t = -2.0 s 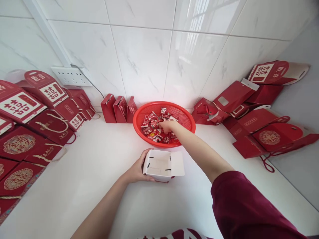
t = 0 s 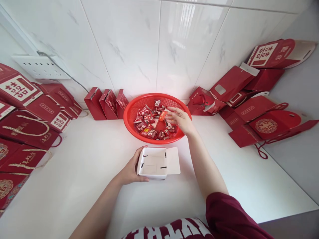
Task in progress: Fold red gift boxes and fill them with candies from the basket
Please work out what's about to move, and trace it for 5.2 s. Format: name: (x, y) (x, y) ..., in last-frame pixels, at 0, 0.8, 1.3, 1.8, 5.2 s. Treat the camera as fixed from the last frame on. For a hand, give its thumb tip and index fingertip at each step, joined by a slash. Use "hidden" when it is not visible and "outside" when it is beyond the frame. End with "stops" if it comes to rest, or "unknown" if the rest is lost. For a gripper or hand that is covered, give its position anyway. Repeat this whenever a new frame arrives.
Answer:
right hand: (170, 113)/(167, 110) (163, 131)/(159, 127) (163, 129)/(158, 122) (163, 127)/(160, 122) (161, 181)/(152, 181)

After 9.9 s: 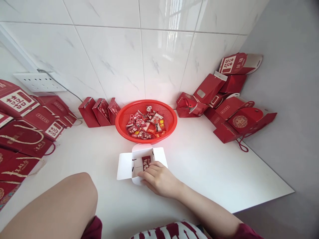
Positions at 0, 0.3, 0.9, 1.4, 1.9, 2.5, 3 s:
right hand: (144, 180)/(140, 176) (146, 181)/(141, 175) (144, 136)/(139, 136) (149, 131)/(145, 129) (148, 126)/(147, 125) (154, 119)/(156, 109) (154, 139)/(153, 139)

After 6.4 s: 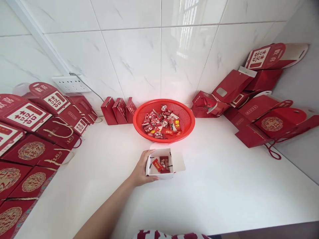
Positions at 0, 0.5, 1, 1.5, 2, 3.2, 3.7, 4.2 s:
small red wrapped candy: hidden hidden hidden hidden (169, 129) (155, 167) hidden hidden
left hand: (158, 180)/(155, 151) (158, 179)/(154, 150) (157, 180)/(154, 151) (156, 180)/(153, 151) (157, 179)/(154, 150) (150, 176)/(148, 148) (156, 180)/(156, 160) (157, 174)/(153, 158)

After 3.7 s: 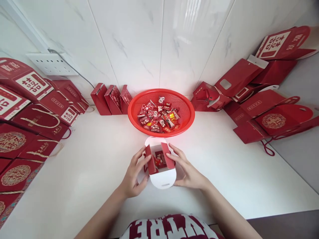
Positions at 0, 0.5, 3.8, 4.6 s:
left hand: (150, 176)/(150, 156) (151, 171)/(148, 154) (90, 150)/(86, 139) (162, 163)/(167, 149)
right hand: (170, 184)/(166, 154) (166, 165)/(166, 149) (178, 146)/(173, 145) (213, 104)/(215, 99)

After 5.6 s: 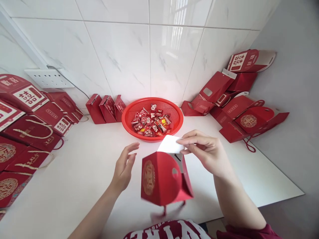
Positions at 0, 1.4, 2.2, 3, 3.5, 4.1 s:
red gift box with gold emblem and cord handles: (164, 177) (148, 166) (145, 164) (145, 166) stops
left hand: (133, 153)/(139, 144) (148, 191)/(144, 156) (133, 158)/(139, 153) (150, 188)/(144, 162) (135, 183)/(143, 159) (140, 194)/(140, 153)
right hand: (186, 143)/(178, 142) (165, 171)/(157, 163) (160, 167)/(159, 167) (154, 183)/(154, 169) (156, 180)/(157, 171) (156, 180)/(159, 170)

